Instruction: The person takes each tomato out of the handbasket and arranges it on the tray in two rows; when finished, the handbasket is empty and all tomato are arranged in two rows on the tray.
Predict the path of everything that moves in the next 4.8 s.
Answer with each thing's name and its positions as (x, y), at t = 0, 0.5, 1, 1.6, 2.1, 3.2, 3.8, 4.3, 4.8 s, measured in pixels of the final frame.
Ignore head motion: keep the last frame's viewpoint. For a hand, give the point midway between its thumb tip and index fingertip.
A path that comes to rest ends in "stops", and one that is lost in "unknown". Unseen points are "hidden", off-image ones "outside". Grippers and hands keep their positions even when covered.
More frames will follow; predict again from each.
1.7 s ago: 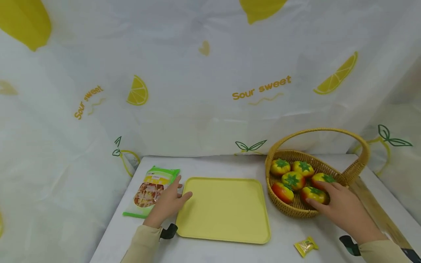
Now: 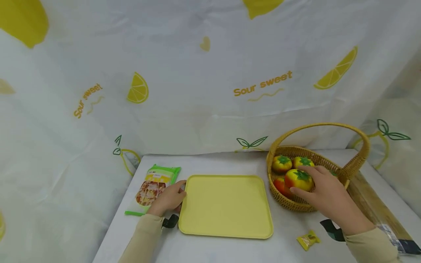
yellow-red tomato: (299, 181) (252, 179) (217, 184) (203, 186) (202, 187) stops
right hand: (301, 180) (253, 179) (217, 184) (203, 185) (202, 186) (203, 184) (256, 189) (302, 180) (302, 180)

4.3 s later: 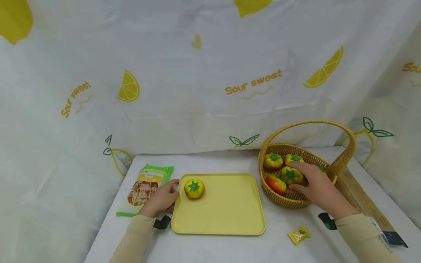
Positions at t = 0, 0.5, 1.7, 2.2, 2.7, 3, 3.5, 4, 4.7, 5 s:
yellow-red tomato: (291, 176) (291, 176) (295, 172) (271, 176) (235, 182) (226, 184) (220, 186) stops
right hand: (294, 177) (294, 177) (296, 172) (274, 176) (238, 182) (228, 183) (222, 186) stops

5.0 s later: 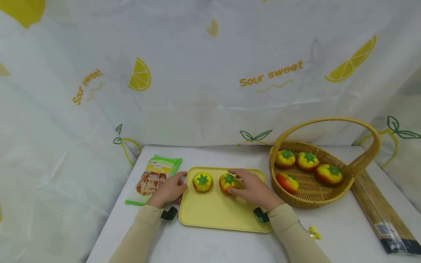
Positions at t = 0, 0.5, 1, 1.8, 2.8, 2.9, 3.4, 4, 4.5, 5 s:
yellow-red tomato: (287, 183) (287, 183) (286, 182) (286, 182) (287, 180) (287, 179) (289, 173) (276, 172) (253, 178) (251, 182)
right hand: (233, 180) (249, 177) (283, 172) (294, 175) (290, 178) (290, 177) (291, 170) (278, 171) (255, 178) (253, 181)

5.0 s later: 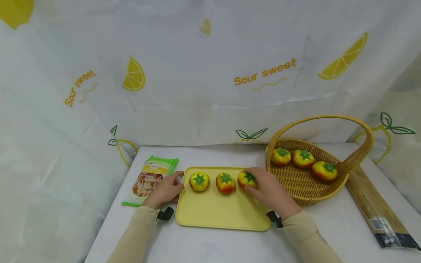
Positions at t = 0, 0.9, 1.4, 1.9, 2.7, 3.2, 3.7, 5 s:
yellow-red tomato: (324, 171) (324, 171) (324, 171) (324, 171) (323, 170) (322, 170) (319, 171) (249, 184)
right hand: (250, 180) (250, 180) (250, 179) (275, 177) (325, 169) (325, 172) (323, 170) (249, 184)

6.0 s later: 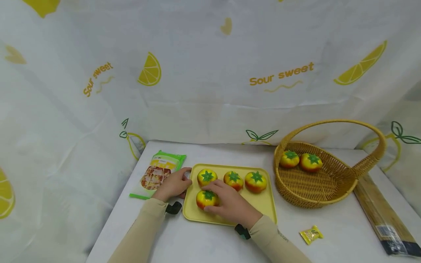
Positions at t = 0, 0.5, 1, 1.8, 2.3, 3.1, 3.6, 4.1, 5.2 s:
right hand: (207, 201) (205, 202) (204, 202) (205, 201) (206, 200) (267, 187) (321, 168) (320, 163) (319, 165)

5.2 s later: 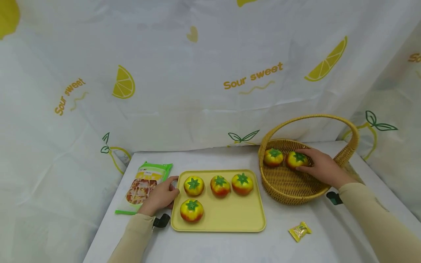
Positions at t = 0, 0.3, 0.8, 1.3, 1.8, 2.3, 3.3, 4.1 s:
yellow-red tomato: (298, 161) (301, 165) (291, 172) (261, 183) (232, 199) (220, 208) stops
right hand: (302, 160) (304, 165) (294, 173) (263, 184) (234, 200) (223, 210) (224, 211) (227, 206)

